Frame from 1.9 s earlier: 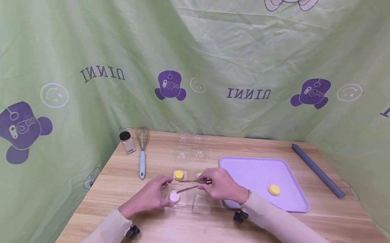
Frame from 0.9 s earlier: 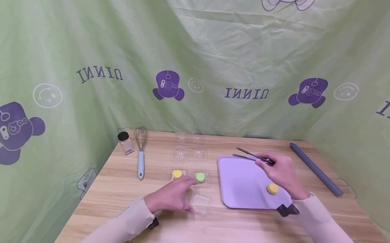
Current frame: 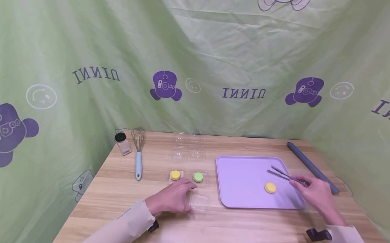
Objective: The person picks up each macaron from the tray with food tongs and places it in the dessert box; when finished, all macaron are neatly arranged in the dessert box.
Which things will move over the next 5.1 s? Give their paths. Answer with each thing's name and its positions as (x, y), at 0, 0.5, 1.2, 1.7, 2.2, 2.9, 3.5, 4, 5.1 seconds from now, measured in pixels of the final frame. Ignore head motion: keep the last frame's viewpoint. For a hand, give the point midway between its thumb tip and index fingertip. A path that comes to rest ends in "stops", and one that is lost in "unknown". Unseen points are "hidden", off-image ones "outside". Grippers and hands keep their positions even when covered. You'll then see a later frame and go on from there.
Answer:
metal food tongs: (288, 178) (286, 189) (283, 190) (283, 190) (283, 189) (283, 179) (281, 164) (270, 155) (233, 161)
yellow macaron: (270, 188) (270, 188) (271, 186) (271, 185) (271, 185) (272, 173) (267, 157) (254, 148) (219, 157)
right hand: (292, 181) (291, 194) (287, 195) (287, 195) (287, 195) (289, 184) (286, 168) (273, 159) (237, 164)

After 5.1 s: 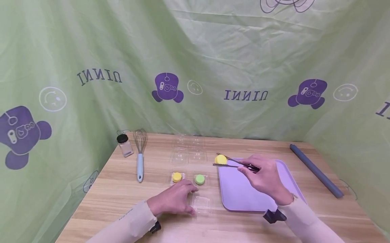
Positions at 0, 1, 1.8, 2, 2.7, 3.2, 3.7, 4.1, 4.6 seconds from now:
metal food tongs: (235, 163) (215, 196) (211, 198) (211, 198) (211, 199) (212, 198) (215, 196) (231, 177) (262, 156)
yellow macaron: (221, 160) (202, 197) (201, 200) stops
right hand: (239, 167) (219, 197) (215, 199) (215, 200) (214, 200) (215, 200) (220, 197) (233, 179) (265, 158)

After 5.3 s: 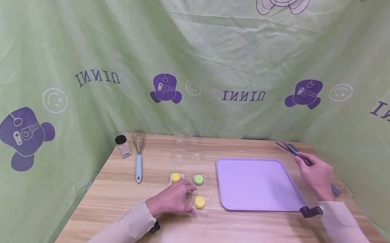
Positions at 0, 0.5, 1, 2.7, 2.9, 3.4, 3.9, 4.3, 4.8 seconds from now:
metal food tongs: (294, 153) (303, 160) (306, 171) (302, 176) stops
left hand: (196, 203) (196, 203) (196, 203) (194, 199) (193, 195) (179, 160) (169, 137) (164, 129) (165, 127)
right hand: (299, 156) (309, 164) (312, 173) (307, 174) unknown

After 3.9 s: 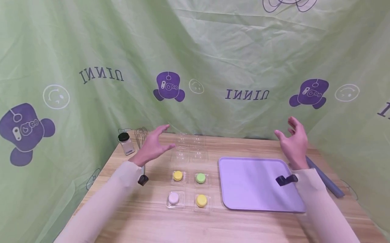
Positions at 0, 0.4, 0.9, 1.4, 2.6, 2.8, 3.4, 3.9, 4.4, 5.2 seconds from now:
clear plastic dessert box lid: (183, 139) (183, 139) (183, 139) (183, 139) (182, 139) (183, 139) (182, 140) (182, 139) (183, 135) (180, 131)
left hand: (171, 136) (167, 127) (167, 125) (170, 128) (176, 137) (176, 138) (176, 139) (176, 139) (177, 133) (175, 125)
right hand: (285, 123) (254, 114) (211, 116) (190, 127) (188, 138) (187, 138) (187, 139) (185, 137) (186, 132) (186, 127)

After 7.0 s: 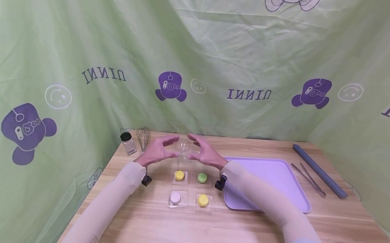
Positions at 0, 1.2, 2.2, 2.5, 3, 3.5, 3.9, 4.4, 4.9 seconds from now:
clear plastic dessert box lid: (184, 148) (181, 169) (180, 175) stops
left hand: (179, 147) (177, 171) (177, 176) (179, 177) (178, 177) (178, 177) (178, 176) (176, 161) (177, 127)
right hand: (187, 146) (183, 171) (182, 176) (183, 177) (184, 177) (184, 177) (184, 176) (183, 164) (192, 130)

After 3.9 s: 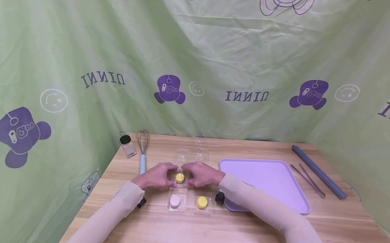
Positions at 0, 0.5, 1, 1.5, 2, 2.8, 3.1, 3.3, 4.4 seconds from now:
clear plastic dessert box lid: (200, 143) (200, 143) (200, 143) (200, 143) (200, 143) (199, 143) (199, 143) (199, 142) (199, 133)
left hand: (177, 178) (174, 162) (176, 129) (184, 122) (190, 132) (192, 141) (193, 141) (192, 141) (194, 132)
right hand: (183, 178) (182, 165) (190, 132) (205, 119) (208, 132) (206, 140) (205, 141) (204, 141) (203, 131)

